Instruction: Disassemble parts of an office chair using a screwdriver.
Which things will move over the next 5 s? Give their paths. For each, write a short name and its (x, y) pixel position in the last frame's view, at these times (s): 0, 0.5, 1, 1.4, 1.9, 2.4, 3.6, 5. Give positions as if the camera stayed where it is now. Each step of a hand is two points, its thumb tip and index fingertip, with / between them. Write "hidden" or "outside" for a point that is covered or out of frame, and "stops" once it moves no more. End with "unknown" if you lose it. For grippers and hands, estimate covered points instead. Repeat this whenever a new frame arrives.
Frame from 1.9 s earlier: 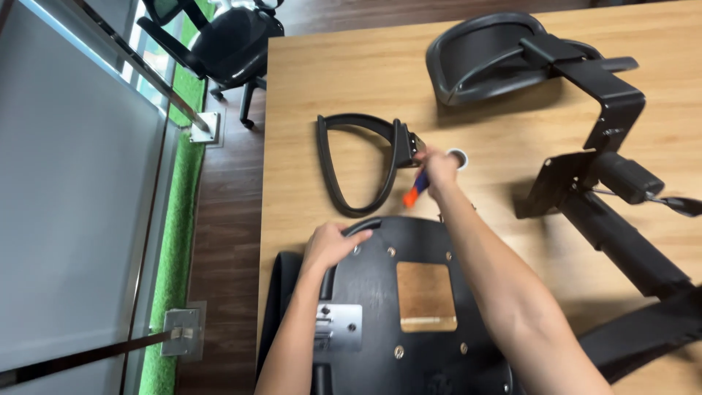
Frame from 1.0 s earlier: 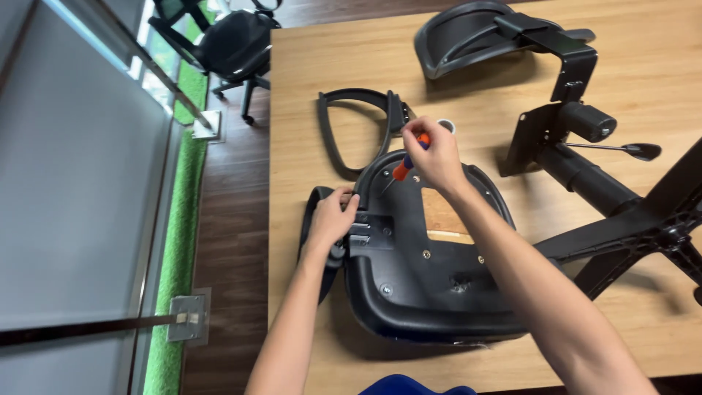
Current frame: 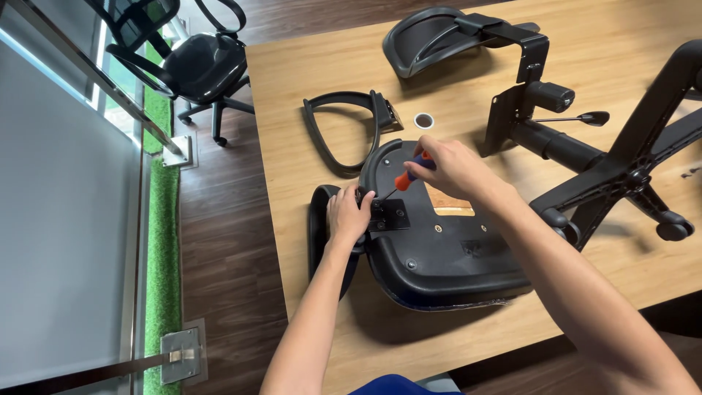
orange and blue screwdriver: (405, 180) (402, 179) (403, 183) (396, 179) (402, 174) (373, 180) (395, 173) (393, 168)
left hand: (372, 193)/(357, 187) (373, 193)/(358, 187) (375, 193)/(359, 186) (376, 193)/(360, 186) (373, 192)/(361, 186) (372, 192)/(363, 186) (394, 165)/(399, 156) (396, 169)/(392, 139)
right hand: (407, 168)/(423, 156) (407, 167)/(423, 157) (405, 172)/(422, 159) (391, 159)/(412, 152) (404, 152)/(421, 152) (367, 180)/(361, 170) (399, 161)/(384, 141) (397, 164)/(391, 149)

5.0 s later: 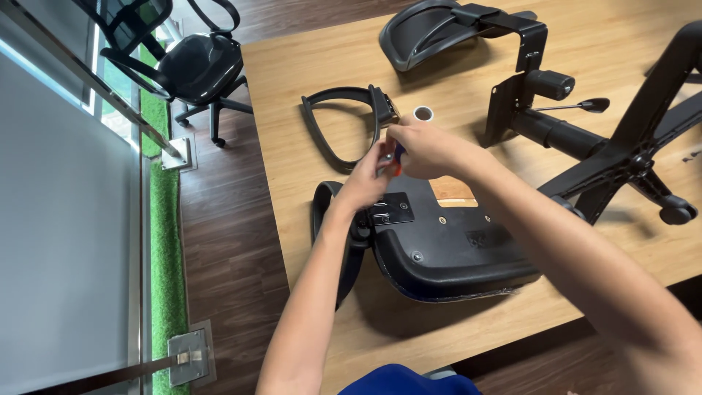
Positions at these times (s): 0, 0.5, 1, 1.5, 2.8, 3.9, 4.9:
orange and blue screwdriver: (395, 168) (390, 169) (393, 173) (398, 170) (442, 143) (438, 162) (420, 152)
small black screw: hidden (382, 198) (385, 199) (386, 196) (380, 165) (424, 135) hidden
left hand: (397, 168)/(393, 138) (380, 202)/(380, 194) (389, 203)/(379, 198) (385, 202)/(384, 191) (385, 167)/(383, 162) (423, 137)/(426, 138) (398, 140)/(407, 138)
right hand: (399, 164)/(393, 149) (398, 159)/(379, 135) (405, 165)/(389, 154) (396, 165)/(393, 141) (437, 104)/(432, 94) (424, 138)/(426, 138) (432, 111)/(426, 117)

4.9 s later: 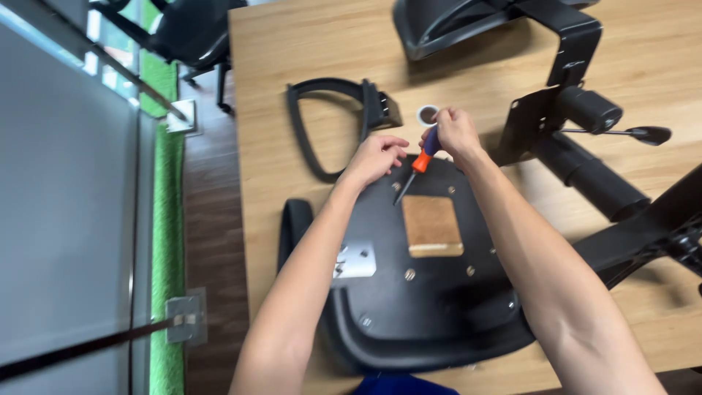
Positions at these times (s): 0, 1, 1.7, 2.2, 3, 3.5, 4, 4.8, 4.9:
orange and blue screwdriver: (421, 162) (402, 218) (393, 224) (389, 227) (388, 223) (389, 213) (390, 225) (390, 218) (383, 231)
left hand: (394, 149)/(406, 144) (373, 236)/(380, 227) (371, 236)/(377, 229) (370, 235)/(376, 228) (371, 231)/(378, 225) (383, 235)/(378, 224) (388, 243)/(381, 228) (385, 231)/(393, 211) (388, 229)/(394, 218)
right hand: (442, 113)/(433, 119) (407, 182)/(428, 180) (397, 185)/(425, 191) (389, 188)/(422, 197) (389, 193)/(413, 188) (375, 182)/(408, 182) (394, 203)/(406, 193) (391, 191)/(413, 183) (386, 217)/(380, 202)

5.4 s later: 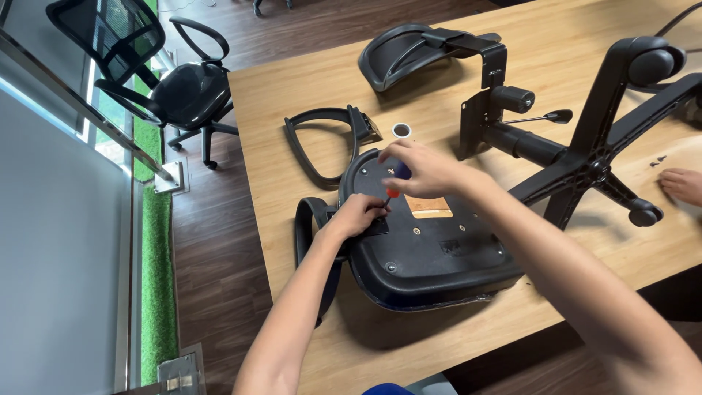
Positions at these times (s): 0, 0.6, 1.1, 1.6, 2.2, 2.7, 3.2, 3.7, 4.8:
orange and blue screwdriver: (393, 190) (387, 183) (394, 187) (394, 186) (428, 116) (425, 121) (418, 137) (408, 127) (399, 190)
small black screw: hidden (382, 215) (384, 218) (385, 212) (388, 167) (401, 143) (398, 153) hidden hidden
left hand: (383, 212)/(389, 207) (380, 218)/(383, 209) (383, 223)/(383, 214) (389, 214)/(382, 209) (392, 169)/(390, 164) (399, 149)/(403, 146) (393, 153)/(393, 151) (388, 138)/(388, 137) (374, 216)/(375, 211)
right hand: (391, 189)/(380, 168) (388, 176)/(380, 161) (394, 177)/(387, 158) (391, 176)/(389, 155) (435, 99)/(445, 85) (433, 112)/(445, 116) (424, 134)/(428, 139) (420, 119)/(422, 123) (397, 170)/(412, 164)

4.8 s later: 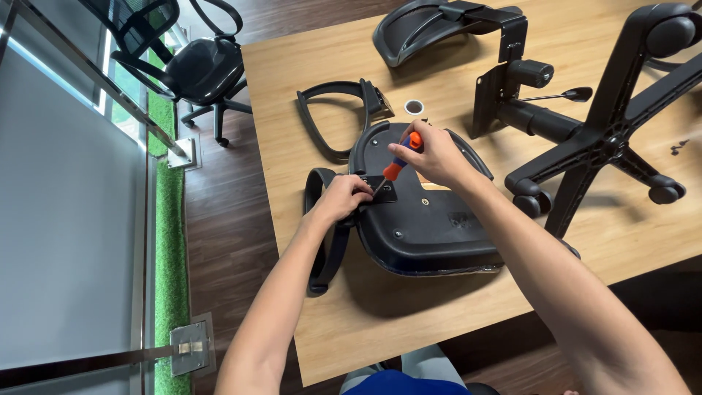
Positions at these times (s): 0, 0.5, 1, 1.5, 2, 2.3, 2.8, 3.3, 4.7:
orange and blue screwdriver: (393, 170) (387, 171) (387, 174) (381, 176) (386, 175) (393, 165) (371, 153) (388, 150) (388, 180)
black chair seat: (431, 200) (431, 200) (431, 200) (431, 200) (431, 200) (431, 200) (431, 200) (431, 200) (436, 217)
left hand: (370, 198)/(371, 193) (369, 196)/(371, 191) (369, 196)/(372, 192) (373, 195)/(379, 194) (387, 183)/(393, 163) (398, 167)/(400, 163) (391, 164)/(382, 142) (394, 178)/(395, 168) (376, 167)/(356, 160)
right hand: (391, 150)/(406, 145) (378, 144)/(408, 146) (383, 138)/(409, 144) (368, 152)/(393, 149) (383, 147)/(398, 142) (389, 141)/(415, 141) (355, 155)/(373, 141) (367, 167)/(380, 143) (392, 171)/(394, 155)

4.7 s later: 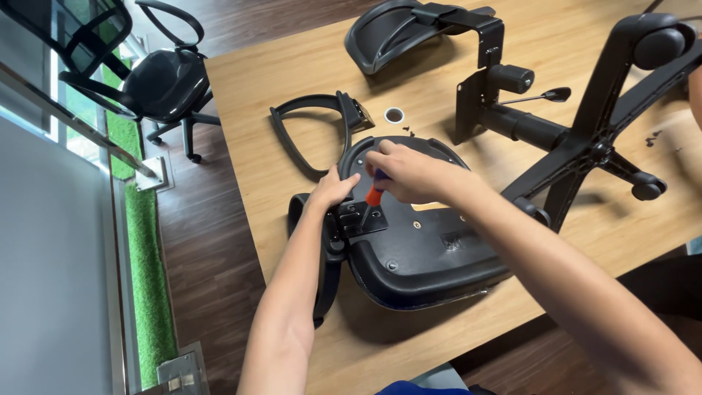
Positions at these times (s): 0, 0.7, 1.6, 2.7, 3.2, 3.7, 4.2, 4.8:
orange and blue screwdriver: (374, 195) (370, 201) (371, 201) (378, 204) (375, 206) (372, 207) (385, 210) (392, 215)
right hand: (378, 186)/(379, 169) (358, 201)/(354, 176) (347, 219)/(343, 184) (382, 194)/(382, 179) (378, 195)/(378, 179) (375, 202)/(363, 188) (386, 201)/(404, 188) (376, 225)/(390, 215)

